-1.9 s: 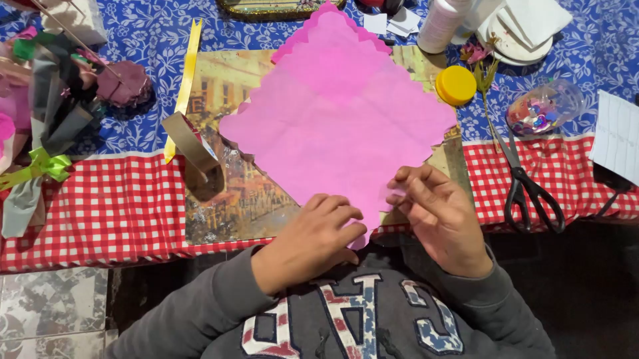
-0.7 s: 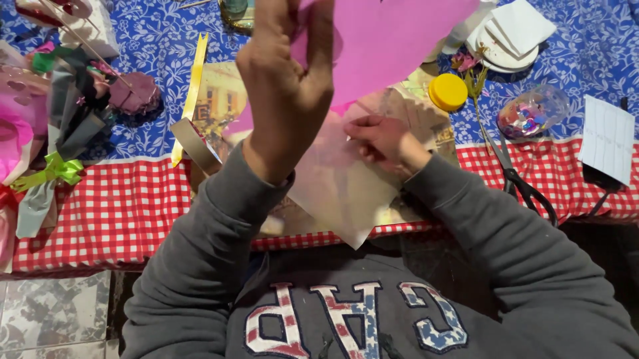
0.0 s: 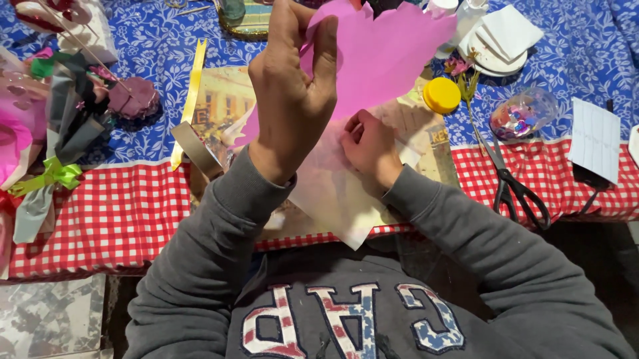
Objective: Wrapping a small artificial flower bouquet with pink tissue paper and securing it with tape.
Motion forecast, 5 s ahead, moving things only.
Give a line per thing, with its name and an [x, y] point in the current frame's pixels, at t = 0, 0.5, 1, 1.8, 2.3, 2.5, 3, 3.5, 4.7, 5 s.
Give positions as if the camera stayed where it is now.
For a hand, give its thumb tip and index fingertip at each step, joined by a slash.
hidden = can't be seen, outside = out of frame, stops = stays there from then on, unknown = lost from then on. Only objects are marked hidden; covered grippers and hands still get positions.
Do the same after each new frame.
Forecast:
light pink scalloped tissue paper: [369, 65] [370, 69] [368, 74] [362, 78] [361, 80] [359, 82] [342, 121] [332, 135] [348, 144] [343, 141]
translucent white wrapping sheet: [339, 179] [339, 179] [339, 179] [339, 179] [331, 181] [331, 185] [277, 187] hidden hidden hidden
left hand: [332, 22]/[318, 29] [333, 30]/[316, 39] [336, 30]/[319, 41] [334, 28]/[315, 45] [337, 32]/[318, 40] [337, 32]/[318, 40] [383, 193]/[384, 182] [376, 249]/[376, 239] [290, 172]/[277, 156] [277, 153]/[257, 133]
right hand: [342, 132]/[348, 130] [344, 133]/[355, 132] [351, 130]/[358, 138] [363, 132]/[363, 133] [343, 180]/[338, 135] [341, 183]/[327, 148] [424, 95]/[397, 91] [445, 71]/[411, 79] [421, 93]/[419, 74] [417, 99]/[420, 88]

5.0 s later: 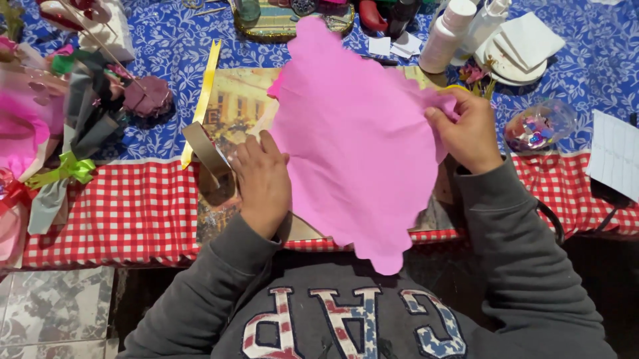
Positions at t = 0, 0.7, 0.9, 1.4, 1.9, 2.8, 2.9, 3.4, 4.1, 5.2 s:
light pink scalloped tissue paper: [354, 148] [355, 146] [347, 147] [346, 153] [344, 155] [343, 155] [343, 155] [346, 156] [340, 154] [339, 153]
left hand: [289, 158]/[271, 137] [272, 149]/[257, 135] [266, 153]/[254, 132] [257, 156]/[256, 138] [257, 152]/[255, 142] [254, 153]/[250, 145] [254, 153]/[250, 145] [352, 187]/[343, 132] [385, 198]/[356, 142] [372, 203]/[338, 147]
right hand: [429, 109]/[432, 99] [437, 119]/[437, 106] [424, 127]/[430, 123] [423, 127]/[430, 123] [421, 126]/[430, 123] [418, 127]/[430, 124] [419, 128]/[431, 125] [417, 127]/[429, 124] [418, 132]/[430, 112] [350, 181]/[349, 130]

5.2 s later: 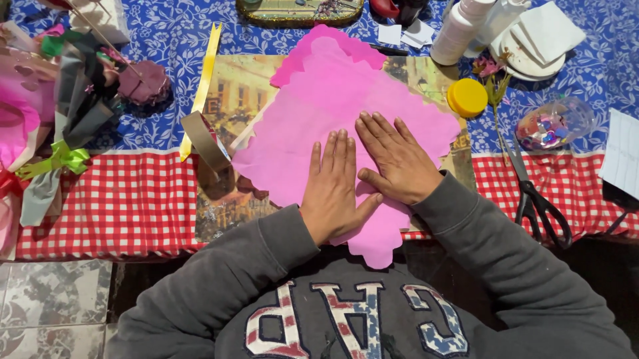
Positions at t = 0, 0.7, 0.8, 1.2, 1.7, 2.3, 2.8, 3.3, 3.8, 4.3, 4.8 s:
light pink scalloped tissue paper: [346, 145] [346, 145] [346, 145] [346, 145] [346, 145] [346, 145] [346, 145] [349, 159] [364, 151] [328, 158] [328, 158]
dark pink tissue paper: [324, 49] [324, 49] [324, 49] [324, 49] [324, 49] [324, 49] [324, 49] [330, 54] [369, 31] [336, 43] [336, 43]
small artificial flower sprig: [493, 88] [493, 88] [493, 88] [493, 88] [493, 88] [493, 88] [493, 88] [493, 88] [493, 88] [493, 88] [501, 105]
left hand: [379, 197]/[347, 138] [382, 200]/[344, 139] [385, 208]/[344, 138] [385, 222]/[342, 139] [385, 213]/[342, 141] [387, 217]/[343, 141] [386, 226]/[343, 145] [241, 249]/[230, 234] [215, 247]/[203, 233] [221, 245]/[208, 230] [244, 238]/[234, 226]
right hand: [357, 174]/[359, 122] [358, 181]/[361, 125] [361, 189]/[359, 135] [362, 206]/[355, 146] [368, 196]/[362, 140] [382, 166]/[397, 118] [378, 191]/[369, 143] [398, 104]/[417, 81] [424, 105]/[429, 95] [513, 78]/[524, 83] [500, 128]/[507, 129]

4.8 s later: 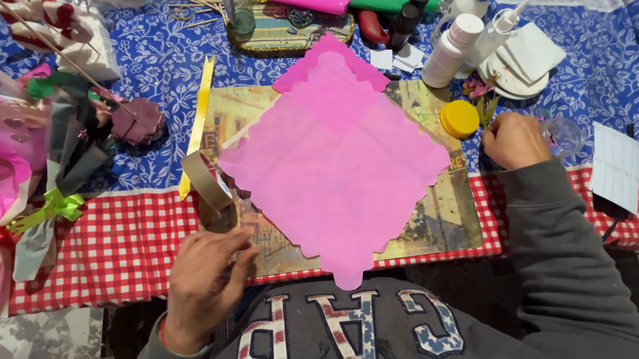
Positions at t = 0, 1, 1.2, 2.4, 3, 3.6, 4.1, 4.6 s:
small artificial flower sprig: [484, 108] [332, 90] [332, 89] [328, 91] [328, 91] [328, 91] [335, 91] [332, 85]
left hand: [255, 249]/[245, 238] [297, 263]/[290, 250] [297, 262]/[290, 251] [233, 251]/[228, 249] [220, 261]/[207, 254] [318, 255]/[314, 231] [324, 265]/[321, 235] [326, 263]/[321, 237]
right hand: [486, 130]/[493, 130] [334, 113]/[341, 127] [336, 113]/[342, 126] [511, 213]/[509, 212] [509, 215]/[529, 210] [399, 187]/[400, 174] [338, 60]/[361, 53] [329, 97]/[348, 100]

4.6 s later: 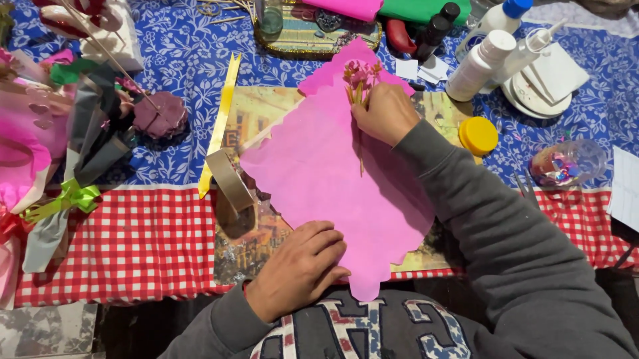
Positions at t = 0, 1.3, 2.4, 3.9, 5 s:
roll of clear tape: [231, 179] [231, 179] [226, 207] [230, 196] [230, 199]
black-handled scissors: [527, 194] [527, 194] [527, 194] [527, 194] [514, 239]
left hand: [346, 274]/[342, 247] [306, 277]/[306, 264] [244, 276]/[231, 252] [242, 304]/[251, 307] [240, 302]/[251, 310]
right hand: [354, 106]/[372, 110] [287, 204]/[282, 171] [248, 233]/[218, 198] [242, 223]/[238, 205] [518, 260]/[512, 241]

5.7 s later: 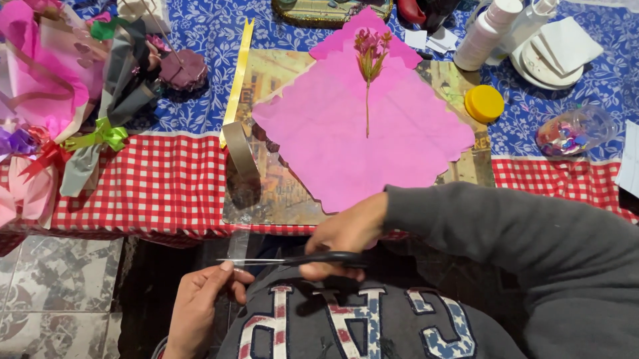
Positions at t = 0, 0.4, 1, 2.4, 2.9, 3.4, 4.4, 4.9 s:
black-handled scissors: [300, 260] [281, 234] [504, 194] [475, 188] stops
left hand: [226, 265]/[248, 280] [230, 271]/[244, 292] [335, 205]/[327, 209] [380, 91]/[370, 93] [387, 109]/[388, 94] [362, 96]/[357, 87] [353, 108]/[335, 78] [237, 43]/[220, 32]
right hand: [308, 272]/[326, 279] [288, 253]/[313, 252] [534, 227]/[510, 179] [394, 94]/[405, 91] [407, 101]/[413, 102] [378, 95]/[391, 91] [366, 106]/[396, 97] [412, 149]/[415, 141]

